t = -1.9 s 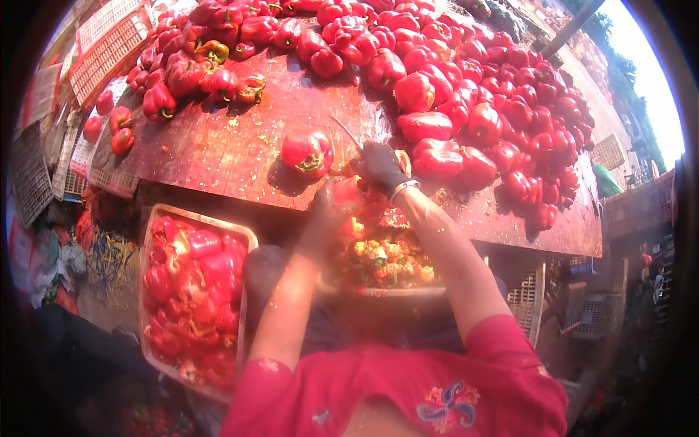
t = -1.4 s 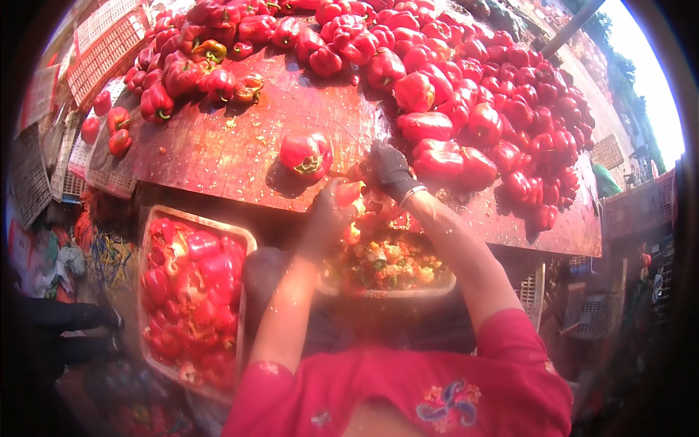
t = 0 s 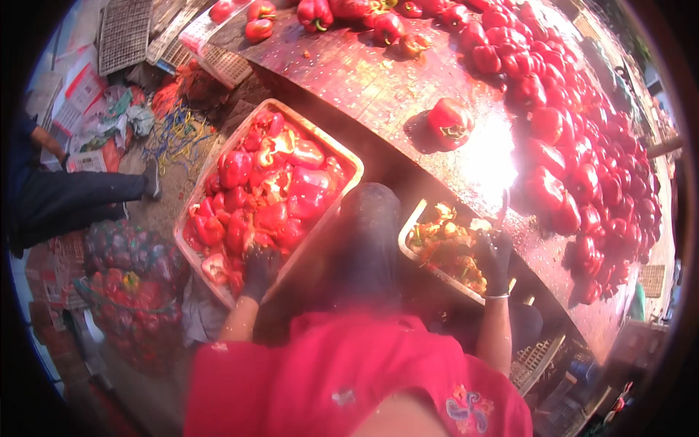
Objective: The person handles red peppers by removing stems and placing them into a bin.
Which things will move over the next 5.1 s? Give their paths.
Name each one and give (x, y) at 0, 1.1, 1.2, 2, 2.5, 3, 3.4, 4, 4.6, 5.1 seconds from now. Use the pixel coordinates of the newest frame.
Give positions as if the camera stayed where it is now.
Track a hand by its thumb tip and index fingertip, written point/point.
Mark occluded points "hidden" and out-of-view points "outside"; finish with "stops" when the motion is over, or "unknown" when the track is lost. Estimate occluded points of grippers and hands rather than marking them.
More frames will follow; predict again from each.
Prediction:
curved knife: (502, 213) (492, 215) (511, 221) (529, 195) (498, 211) (528, 205) (523, 183) (507, 121) hidden hidden
round red bell pepper: (450, 122) (450, 155) (463, 175) (495, 208) (495, 188) (493, 179) (498, 185) (473, 159) (471, 176) (472, 181)
left hand: (277, 254)/(273, 252) (456, 137)/(444, 128) (461, 155)/(459, 156) (459, 204)/(452, 191) (504, 191)/(499, 173) (497, 162)/(491, 157) (507, 181)/(495, 169) (475, 173)/(473, 155) (460, 166)/(464, 154) (480, 168)/(484, 163)
right hand: (481, 231)/(483, 225) (478, 235)/(482, 236) (489, 238)/(496, 237) (512, 210)/(506, 214) (486, 227)/(487, 227) (507, 215)/(506, 220) (504, 191)/(500, 192) (484, 147)/(484, 149) (480, 178)/(493, 168) (488, 191)/(500, 185)

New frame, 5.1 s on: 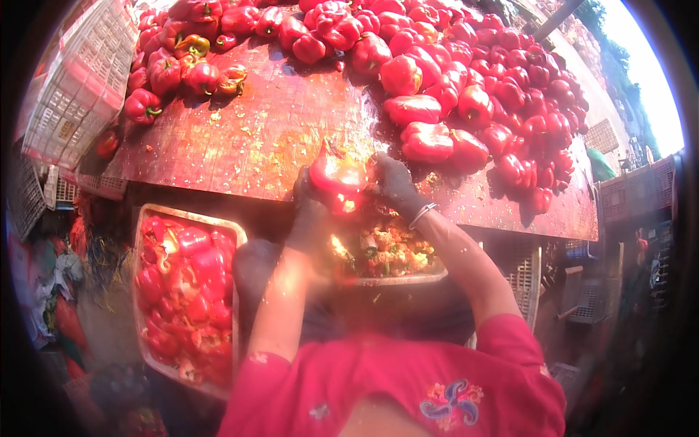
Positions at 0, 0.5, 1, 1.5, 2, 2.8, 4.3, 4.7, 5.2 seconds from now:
curved knife: hidden hidden (407, 150) (413, 158) (429, 179) (392, 219) (440, 208) (360, 189) (364, 171)
round red bell pepper: (340, 181) (329, 191) (350, 204) (361, 204) (197, 236) (192, 353) hidden hidden hidden
blocky red bell pepper: (427, 143) (427, 143) (427, 143) (427, 143) (427, 143) (427, 143) (406, 172) (338, 184) (336, 182)
left hand: (333, 169)/(339, 160) (346, 184)/(331, 163) (356, 194)/(343, 179) (347, 195)/(337, 175) (187, 231)/(168, 222) (199, 353)/(185, 349) (420, 187)/(400, 147) (346, 178)/(314, 161) (341, 173)/(318, 163)
right hand: (364, 180)/(374, 166) (402, 217)/(418, 205) (402, 171)/(404, 168) (390, 185)/(389, 191) (417, 208)/(421, 205) (385, 242)/(393, 235) (426, 223)/(421, 224) (353, 212)/(364, 210) (344, 201)/(363, 177)

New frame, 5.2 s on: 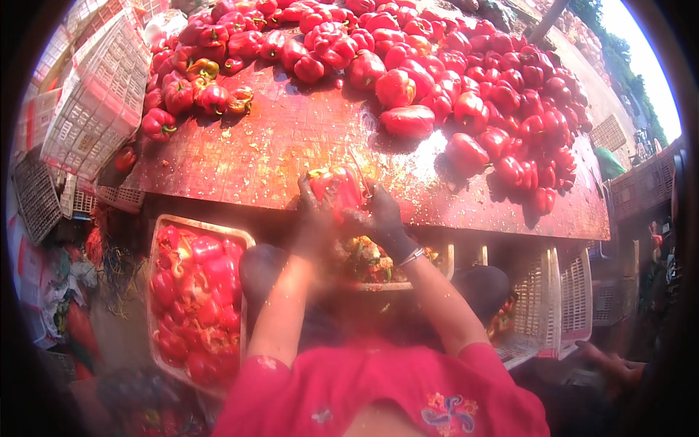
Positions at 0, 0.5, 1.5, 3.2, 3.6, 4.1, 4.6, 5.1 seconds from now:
curved knife: (362, 180) (354, 162) (341, 132) (425, 195) (416, 206) (454, 183) (416, 187) (363, 238)
blocky red bell pepper: (335, 191) (343, 191) (351, 192) (163, 341) (173, 346) hidden hidden hidden
long red bell pepper: (407, 121) (407, 121) (407, 121) (407, 121) (407, 121) (409, 122) (387, 172) (348, 182)
left hand: (339, 182)/(319, 174) (313, 193)/(314, 182) (344, 192)/(337, 173) (178, 345)/(156, 340) (183, 348)/(162, 348) (388, 149)/(400, 115) (397, 193)/(391, 147) (365, 176)/(340, 152)
right hand: (344, 209)/(361, 185) (379, 193)/(383, 180) (344, 157)/(352, 153) (406, 225)/(413, 226) (395, 227)/(407, 222) (429, 199)/(434, 200) (410, 207)/(407, 216) (367, 249)/(368, 261)

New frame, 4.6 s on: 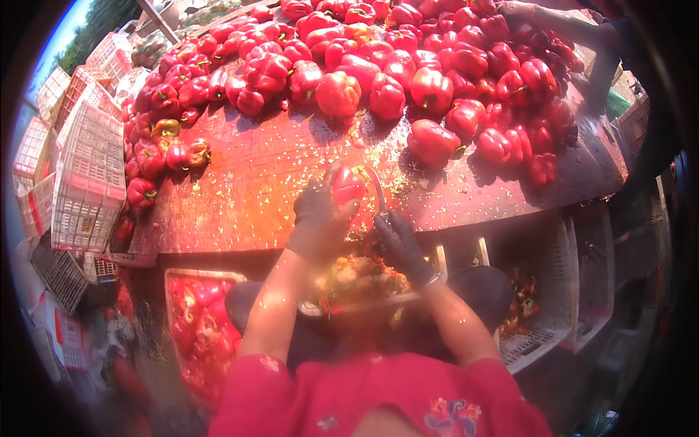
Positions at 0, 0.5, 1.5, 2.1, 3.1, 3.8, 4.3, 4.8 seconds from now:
curved knife: (379, 197) (335, 263) (323, 189) (364, 168) (292, 163) (340, 191) (383, 217) (383, 210)
long red bell pepper: (345, 188) (308, 209) (310, 196) (327, 211) (336, 205) (150, 355) (208, 377) hidden
left hand: (358, 209)/(340, 162) (316, 203)/(288, 183) (318, 204)/(280, 184) (302, 217)/(285, 196) (313, 211)/(295, 194) (165, 354)/(142, 351) (229, 377)/(205, 361) (344, 98)/(313, 81)
right hand: (376, 221)/(376, 230) (339, 274)/(346, 284) (329, 208)/(340, 199) (354, 194)/(363, 187) (314, 182)/(312, 166) (375, 189)/(382, 195) (384, 252)/(384, 232) (388, 241)/(393, 225)

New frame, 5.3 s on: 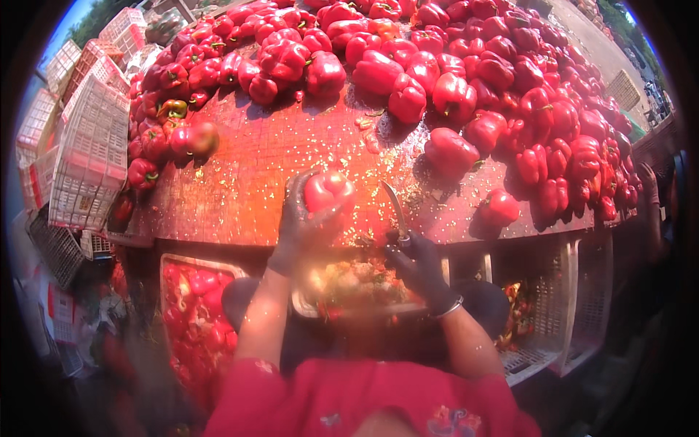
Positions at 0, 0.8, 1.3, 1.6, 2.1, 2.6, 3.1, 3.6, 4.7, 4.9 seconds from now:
curved knife: (396, 211) (370, 253) (371, 189) (371, 154) (408, 136) (345, 171) (353, 176) (379, 204) (384, 179) (382, 165)
red-orange bell pepper: (329, 196) (306, 218) (320, 213) (338, 208) (279, 244) (337, 223) (310, 221) (325, 216) (342, 245) (331, 234)
left hand: (350, 209)/(328, 171) (300, 205)/(296, 199) (318, 210)/(298, 194) (322, 245)/(311, 222) (238, 272)/(231, 241) (270, 265)/(247, 227) (308, 226)/(317, 192) (319, 214)/(325, 202) (334, 235)/(333, 223) (331, 223)/(329, 214)
right hand: (385, 250)/(389, 243) (362, 279)/(373, 276) (338, 214)/(352, 210) (357, 185)/(362, 185) (393, 168)/(391, 167) (356, 202)/(364, 195) (338, 208)/(343, 206) (348, 217)/(352, 219) (350, 213)/(352, 210) (359, 200)/(361, 200)

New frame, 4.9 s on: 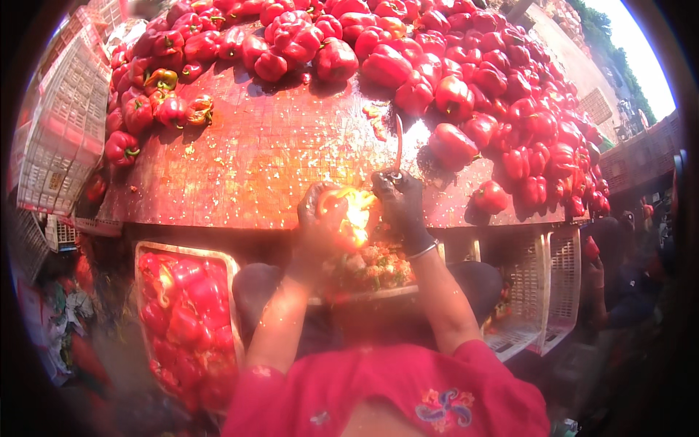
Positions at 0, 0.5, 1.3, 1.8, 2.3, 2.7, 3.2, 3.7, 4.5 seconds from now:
curved knife: (399, 151) (363, 193) (421, 176) (354, 171) (411, 191) (401, 180) (423, 166) (412, 183) hidden
red-orange bell pepper: (344, 215) (339, 215) (336, 225) (337, 228) (338, 215) (328, 191) (278, 180) (189, 329) hidden
left hand: (342, 205)/(339, 196) (339, 211)/(332, 197) (315, 202)/(312, 186) (332, 202)/(333, 200) (329, 200)/(327, 179) (331, 202)/(335, 184) (301, 200)/(267, 178) (229, 342)/(202, 332) (214, 112)/(195, 99)
right hand: (375, 182)/(375, 183) (358, 212)/(362, 201) (352, 216)/(348, 215) (351, 217)/(354, 218) (375, 225)/(374, 204) (361, 204)/(360, 202) (391, 184)/(395, 191) (388, 219)/(391, 220) (395, 228)/(397, 222)

